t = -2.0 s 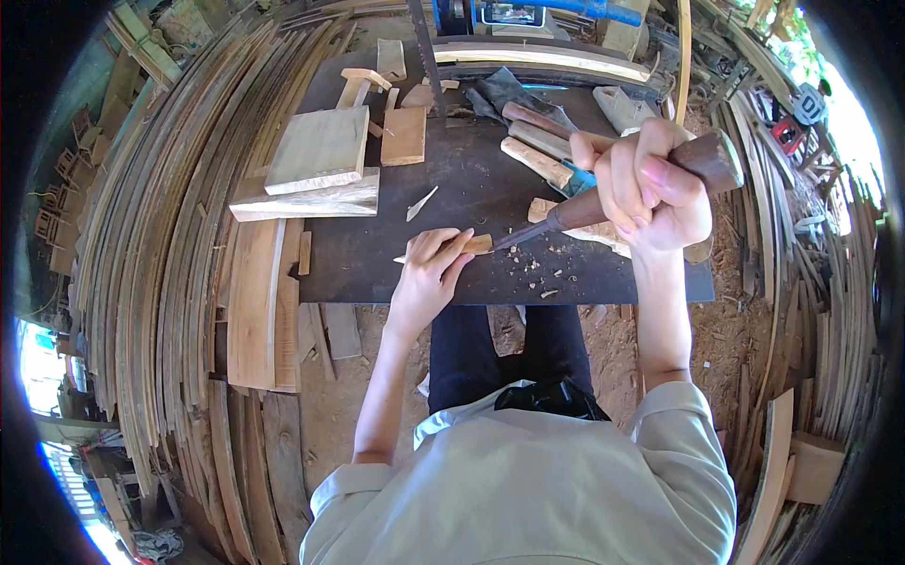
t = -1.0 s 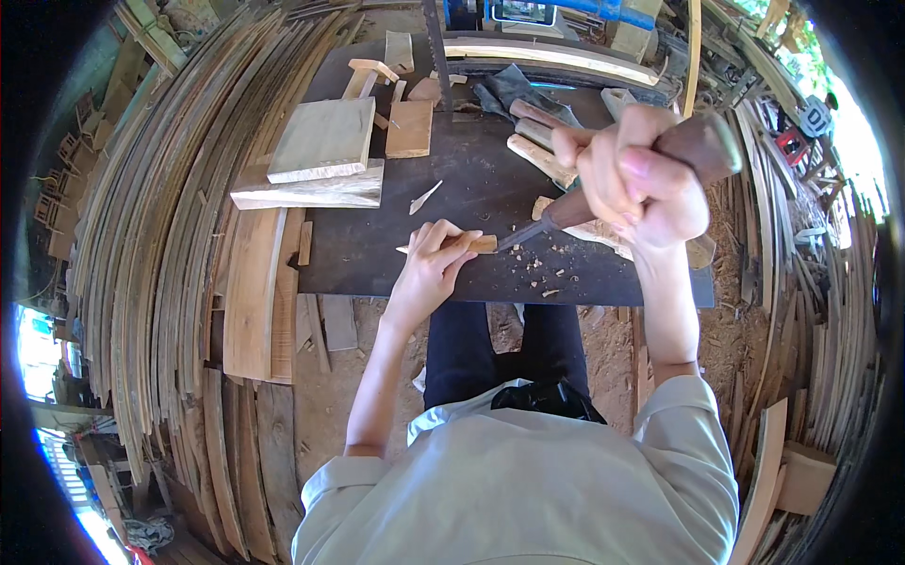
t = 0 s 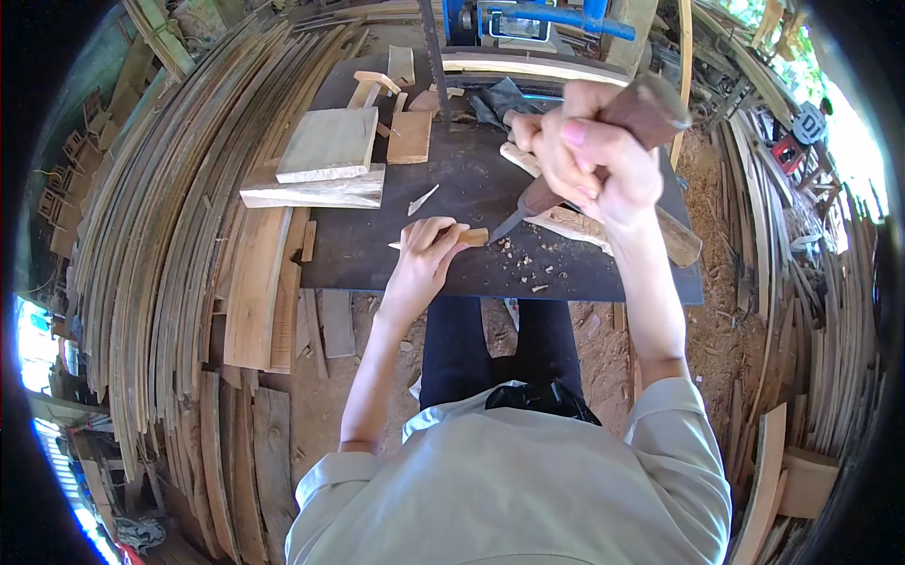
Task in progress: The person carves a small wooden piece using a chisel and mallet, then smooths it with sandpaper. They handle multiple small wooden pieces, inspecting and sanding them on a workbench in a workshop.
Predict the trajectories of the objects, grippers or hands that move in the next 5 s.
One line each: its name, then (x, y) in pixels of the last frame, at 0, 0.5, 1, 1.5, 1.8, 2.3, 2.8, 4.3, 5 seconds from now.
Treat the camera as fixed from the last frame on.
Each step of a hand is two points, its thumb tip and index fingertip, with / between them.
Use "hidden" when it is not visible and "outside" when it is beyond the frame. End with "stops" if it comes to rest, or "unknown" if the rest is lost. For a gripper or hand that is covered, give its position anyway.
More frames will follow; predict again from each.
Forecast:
chisel with dark wooden handle: (561, 178) (586, 179) (686, 151) (658, 160) (662, 170) (635, 166) (633, 157) stops
blue-green sandpaper piece: (583, 188) (583, 188) (583, 188) (583, 188) (583, 188) (583, 188) (583, 188) (584, 176) (627, 157)
right hand: (568, 125)/(587, 160) (609, 122)/(626, 163) (753, 143)/(747, 153) (716, 168)/(699, 171) (707, 183)/(709, 190) (668, 193)/(674, 191) (616, 229)/(623, 208) (601, 189)/(605, 182) (646, 180)/(648, 178)

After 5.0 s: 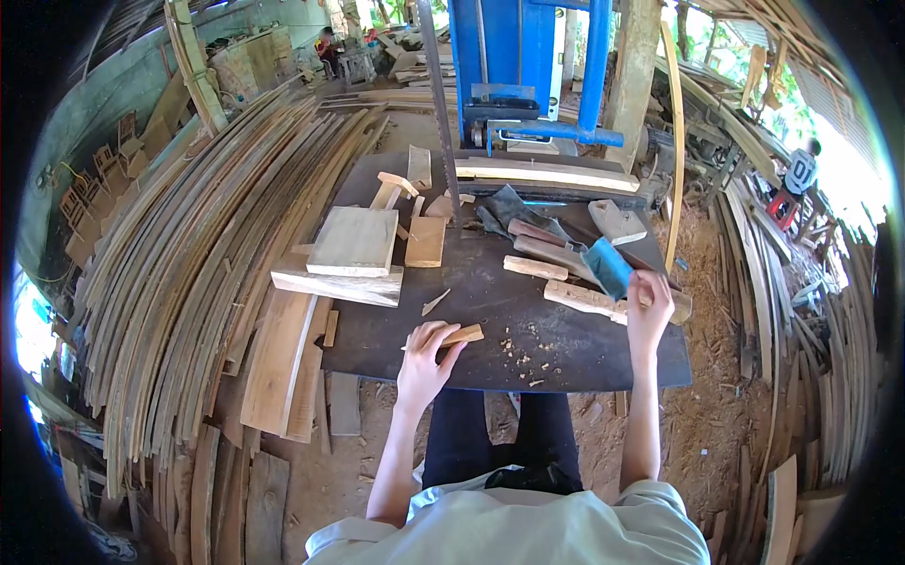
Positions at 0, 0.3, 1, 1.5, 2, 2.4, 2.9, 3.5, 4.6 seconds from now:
small pointed wooden piece: (447, 339) (476, 351) (503, 353) (508, 353) (497, 345) stops
blue-green sandpaper piece: (608, 267) (568, 329) (557, 351) (551, 356) (540, 352) stops
left hand: (463, 344)/(457, 327) (487, 360)/(485, 340) (523, 367)/(519, 340) (531, 377)/(524, 324) (507, 366)/(526, 328) stops
right hand: (634, 278)/(635, 276) (598, 327)/(596, 325) (586, 346)/(586, 342) (580, 349)/(580, 343) (626, 319)/(638, 291) (643, 329)/(652, 299) (632, 335)/(654, 302) (623, 341)/(656, 301) (618, 350)/(656, 301)

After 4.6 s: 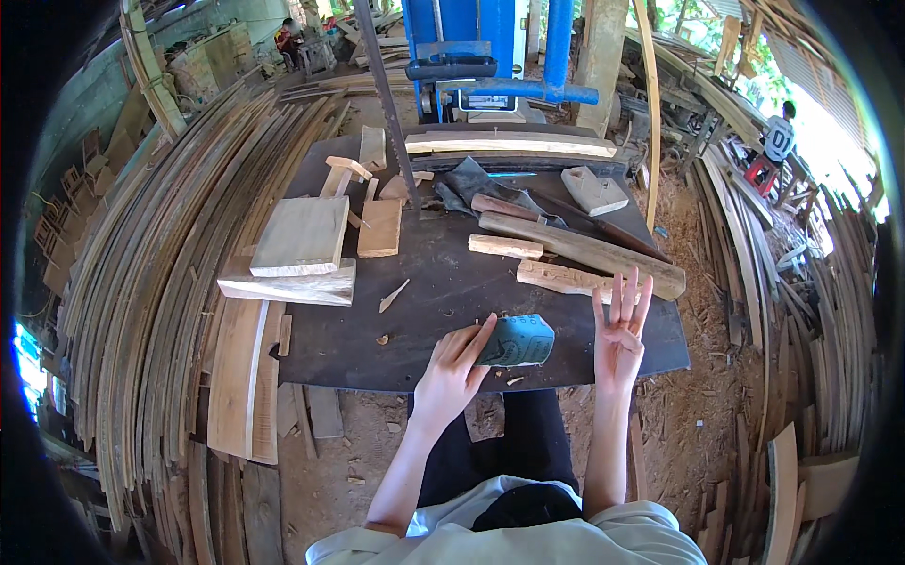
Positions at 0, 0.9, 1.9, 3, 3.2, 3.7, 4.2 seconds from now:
right hand: (607, 335)/(646, 276) (607, 334)/(644, 275) (607, 334)/(638, 276) (605, 327)/(637, 279) (606, 326)/(635, 280) (641, 328)/(640, 285) (646, 321)/(643, 289)

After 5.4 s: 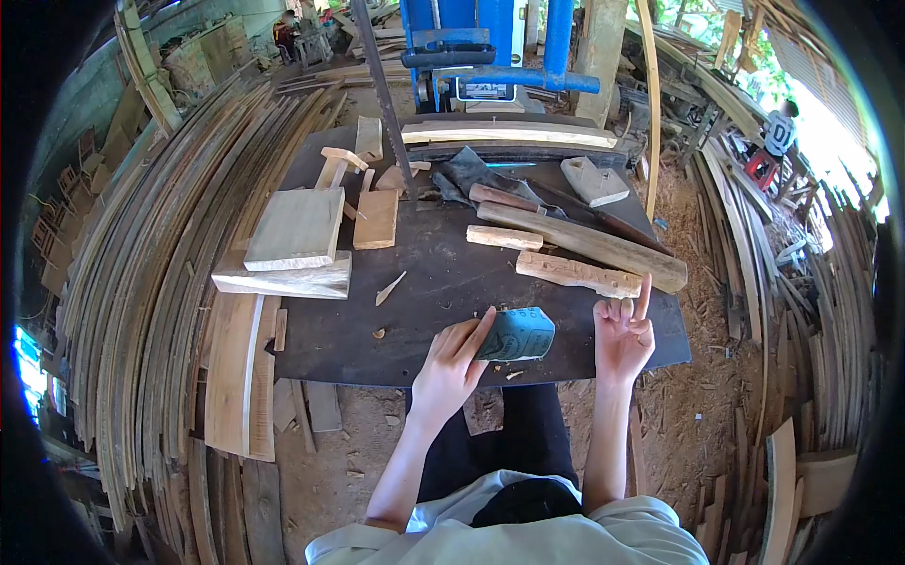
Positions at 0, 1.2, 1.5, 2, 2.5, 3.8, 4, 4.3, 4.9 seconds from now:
small pointed wooden piece: (471, 331) (473, 330) (472, 331) (486, 338) (485, 325) (491, 331) stops
blue-green sandpaper piece: (516, 333) (518, 333) (515, 332) (463, 299) (488, 320) (465, 322) (469, 320) (470, 319) (480, 321)
left hand: (483, 358)/(492, 310) (482, 359)/(494, 311) (482, 360)/(491, 311) (468, 342)/(473, 311) (483, 359)/(504, 320) (472, 359)/(477, 331) (480, 347)/(471, 335) (481, 341)/(467, 327) (478, 343)/(501, 306)
right hand: (632, 322)/(644, 274) (629, 326)/(652, 275) (605, 320)/(616, 280) (515, 346)/(508, 313) (516, 341)/(522, 322) stops

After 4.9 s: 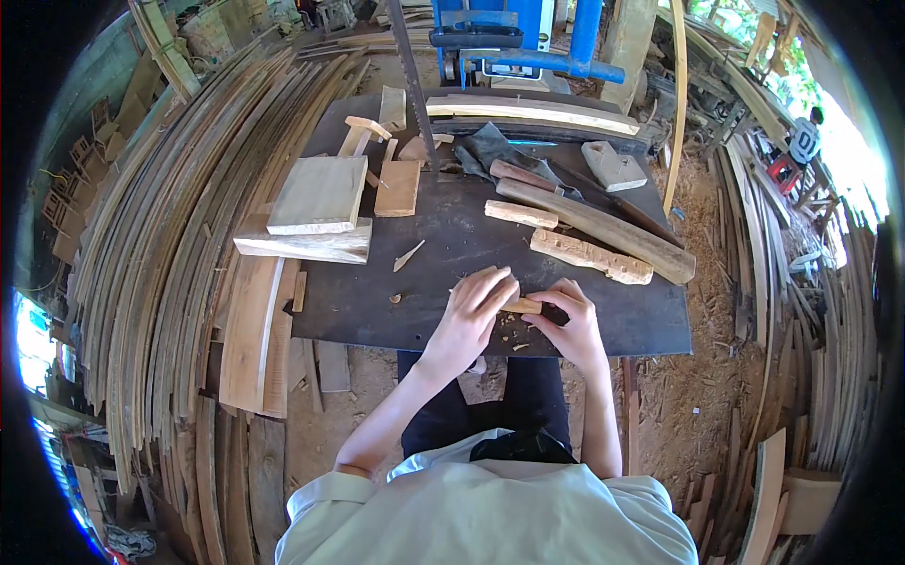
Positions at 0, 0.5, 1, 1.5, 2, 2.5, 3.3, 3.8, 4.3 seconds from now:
blue-green sandpaper piece: (492, 292) (513, 301) (510, 302) (488, 305) (489, 302) (519, 308) stops
left hand: (489, 314)/(514, 280) (495, 319)/(522, 286) (493, 320)/(520, 289) (467, 322)/(493, 288) (470, 321)/(494, 288) (498, 325)/(525, 291) stops
right hand: (527, 318)/(533, 297) (530, 319)/(534, 299) (531, 318)/(539, 301) (527, 320)/(536, 301) (529, 319)/(537, 301) (529, 318)/(537, 298) (534, 313)/(559, 290) stops

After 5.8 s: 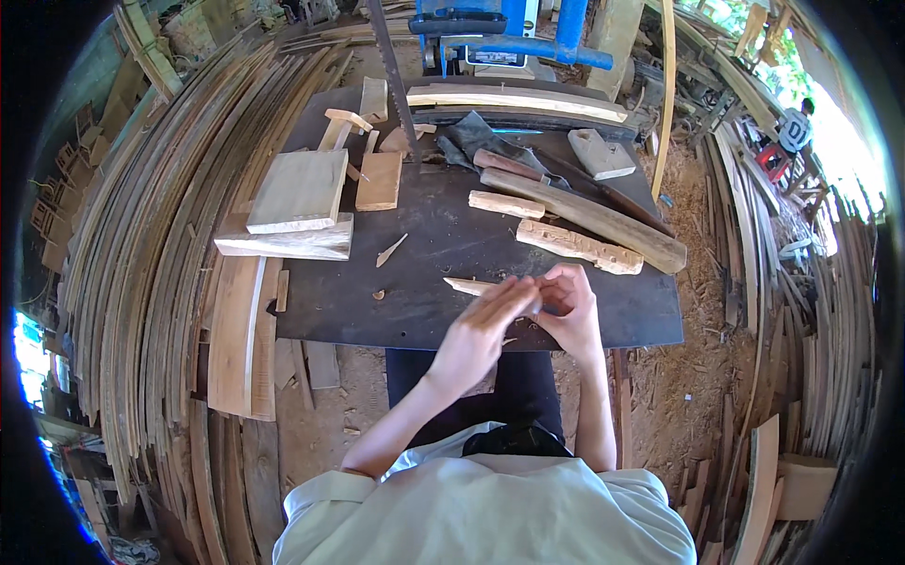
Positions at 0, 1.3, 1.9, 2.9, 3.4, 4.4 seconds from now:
blue-green sandpaper piece: (525, 302) (501, 293) (511, 301) (483, 293) (476, 284) (502, 297)
left hand: (502, 321)/(530, 288) (486, 317)/(511, 281) (494, 320)/(523, 287) (474, 316)/(498, 279) (464, 303)/(487, 273) (486, 316)/(511, 281)

